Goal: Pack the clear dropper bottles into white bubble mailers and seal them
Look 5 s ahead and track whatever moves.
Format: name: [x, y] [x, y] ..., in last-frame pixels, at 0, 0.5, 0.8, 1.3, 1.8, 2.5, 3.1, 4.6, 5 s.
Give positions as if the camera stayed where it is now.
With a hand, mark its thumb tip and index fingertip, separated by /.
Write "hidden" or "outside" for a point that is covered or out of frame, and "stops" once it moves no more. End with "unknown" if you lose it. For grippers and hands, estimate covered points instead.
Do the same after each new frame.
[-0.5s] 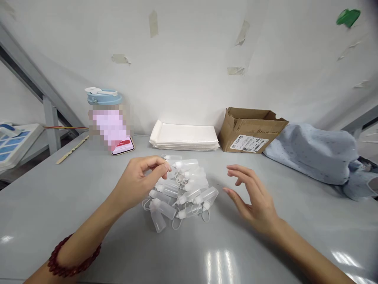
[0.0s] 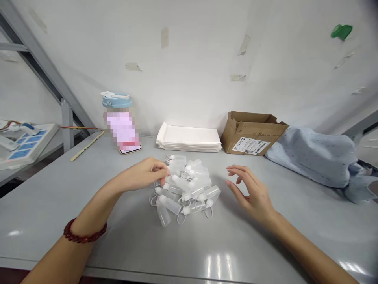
white bubble mailer: [190, 135] [190, 135] [187, 134] [187, 135] [195, 146] [249, 176] [253, 171] [250, 179] [250, 181]
clear dropper bottle: hidden hidden hidden hidden hidden hidden [198, 164] [195, 163] [216, 173]
left hand: [170, 173]/[166, 185] [171, 167]/[166, 178] [169, 159]/[164, 172] [172, 158]/[166, 171] [160, 140]/[167, 149] [226, 175]/[228, 173] [193, 161]/[190, 166] [182, 157]/[184, 157] [198, 170]/[201, 166]
right hand: [230, 182]/[227, 173] [216, 159]/[212, 153] [194, 145]/[193, 138] [196, 143]/[194, 138] [216, 156]/[210, 157] [229, 190]/[237, 151] [244, 178]/[237, 157] [238, 186]/[228, 166] [237, 187]/[226, 167]

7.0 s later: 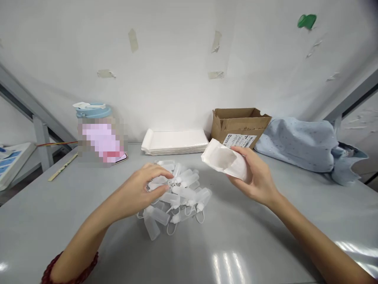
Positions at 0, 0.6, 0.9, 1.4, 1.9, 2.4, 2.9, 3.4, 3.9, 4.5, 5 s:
white bubble mailer: [227, 162] [231, 178] [233, 180] [235, 182] [237, 156] [217, 181] [213, 174] [214, 168] [225, 157] [216, 183] [223, 180]
clear dropper bottle: [189, 180] [182, 180] [181, 180] [205, 182] hidden hidden hidden hidden hidden hidden hidden
left hand: [169, 184]/[173, 179] [172, 176]/[175, 179] [170, 172]/[172, 174] [187, 187]/[196, 185] [176, 177]/[181, 177] [183, 185]/[193, 184] [190, 186]/[200, 183] [192, 190]/[198, 185] [184, 182]/[190, 175] [186, 189]/[197, 191] [195, 191]/[197, 195]
right hand: [234, 171]/[234, 148] [224, 186]/[213, 165] [221, 190]/[209, 168] [221, 192]/[209, 168] [232, 168]/[232, 147] [215, 195]/[208, 166] [215, 183]/[212, 159] [221, 174]/[216, 177] [244, 162]/[243, 170] [226, 191]/[214, 192] [223, 202]/[212, 203]

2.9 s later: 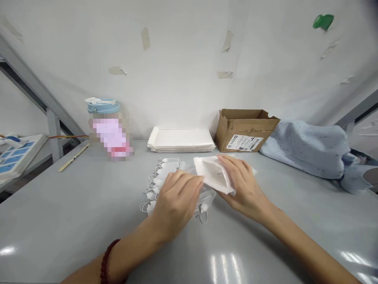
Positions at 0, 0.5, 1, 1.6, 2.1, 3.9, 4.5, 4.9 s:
white bubble mailer: [220, 173] [220, 167] [235, 155] [226, 180] [233, 177] [268, 168] [258, 164] [250, 162]
left hand: [196, 184]/[206, 181] [197, 188]/[203, 183] [190, 179]/[196, 172] [191, 186]/[203, 188] [200, 189]/[203, 193] unknown
right hand: [220, 182]/[218, 158] [226, 173]/[221, 177] [251, 162]/[250, 170] [231, 190]/[220, 190] [229, 201]/[218, 201] [248, 171]/[238, 168] [257, 172]/[245, 171] [238, 175]/[239, 169]

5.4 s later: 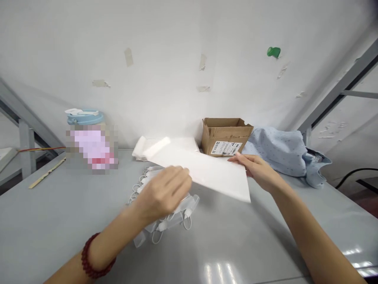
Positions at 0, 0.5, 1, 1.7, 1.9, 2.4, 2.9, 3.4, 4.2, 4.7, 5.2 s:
white bubble mailer: [200, 170] [215, 201] [212, 193] [215, 199] [215, 194] [211, 193] [228, 187] [226, 190] [237, 183] [226, 179] [222, 187]
clear dropper bottle: hidden hidden hidden hidden hidden hidden [159, 205] [159, 186] [222, 156] hidden hidden
clear dropper bottle: hidden hidden hidden hidden hidden hidden hidden hidden [173, 180] [173, 177] [178, 185]
left hand: [186, 180]/[189, 180] [201, 215]/[202, 208] [181, 182]/[185, 184] [188, 196]/[188, 194] [181, 192]/[182, 195] [179, 182]/[177, 193] [150, 200]/[156, 197] [158, 191]/[157, 189] [164, 183]/[166, 180] [163, 181]/[162, 187] [166, 188]/[165, 199]
right hand: [231, 159]/[224, 165] [208, 185]/[199, 180] [206, 198]/[202, 166] [206, 211]/[194, 173] [207, 204]/[196, 172] [208, 202]/[198, 173] [216, 191]/[207, 166] [215, 196]/[203, 170] [227, 178]/[217, 157] [221, 189]/[210, 160] [216, 197]/[202, 169]

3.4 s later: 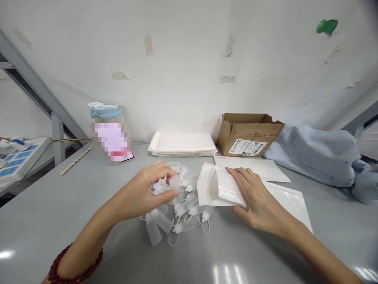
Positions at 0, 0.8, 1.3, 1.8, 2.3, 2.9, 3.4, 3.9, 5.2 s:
white bubble mailer: [253, 197] [270, 192] [254, 185] [249, 193] [248, 205] [249, 208] [245, 205] [250, 211] [251, 216]
clear dropper bottle: [174, 184] [246, 157] hidden hidden hidden hidden hidden hidden hidden
clear dropper bottle: hidden [190, 179] [191, 176] [199, 187] [206, 197] [211, 199] [216, 201] hidden hidden
left hand: [176, 191]/[175, 188] [182, 182]/[184, 179] [181, 181]/[179, 187] [185, 190]/[184, 201] [189, 197]/[189, 208] [210, 211]/[212, 224] [203, 203]/[209, 209] [208, 221]/[214, 236] [208, 207]/[213, 217]
right hand: [237, 202]/[224, 172] [256, 184]/[243, 158] [245, 194]/[234, 161] [239, 203]/[224, 170] [234, 214]/[216, 183] [229, 222]/[208, 188] [234, 218]/[215, 179] [227, 222]/[209, 184] [227, 225]/[211, 193]

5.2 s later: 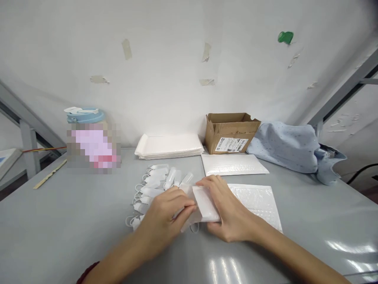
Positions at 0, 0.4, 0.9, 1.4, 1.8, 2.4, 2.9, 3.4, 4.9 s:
white bubble mailer: [232, 207] [234, 204] [240, 207] [237, 204] [221, 204] [230, 196] [232, 197] [235, 192] [235, 160]
left hand: [193, 204]/[197, 213] [192, 197]/[199, 202] [199, 217]/[200, 239] [194, 204]/[199, 198] [190, 199]/[184, 210] [187, 194]/[195, 196] [193, 206]/[200, 197] [195, 202]/[200, 202] [186, 151]/[177, 152]
right hand: [212, 218]/[196, 190] [209, 189]/[204, 183] [210, 184]/[214, 198] [212, 181]/[216, 194] [199, 203]/[197, 189] [214, 208]/[196, 200] [213, 206]/[201, 210] [223, 202]/[208, 207] [230, 172]/[224, 157]

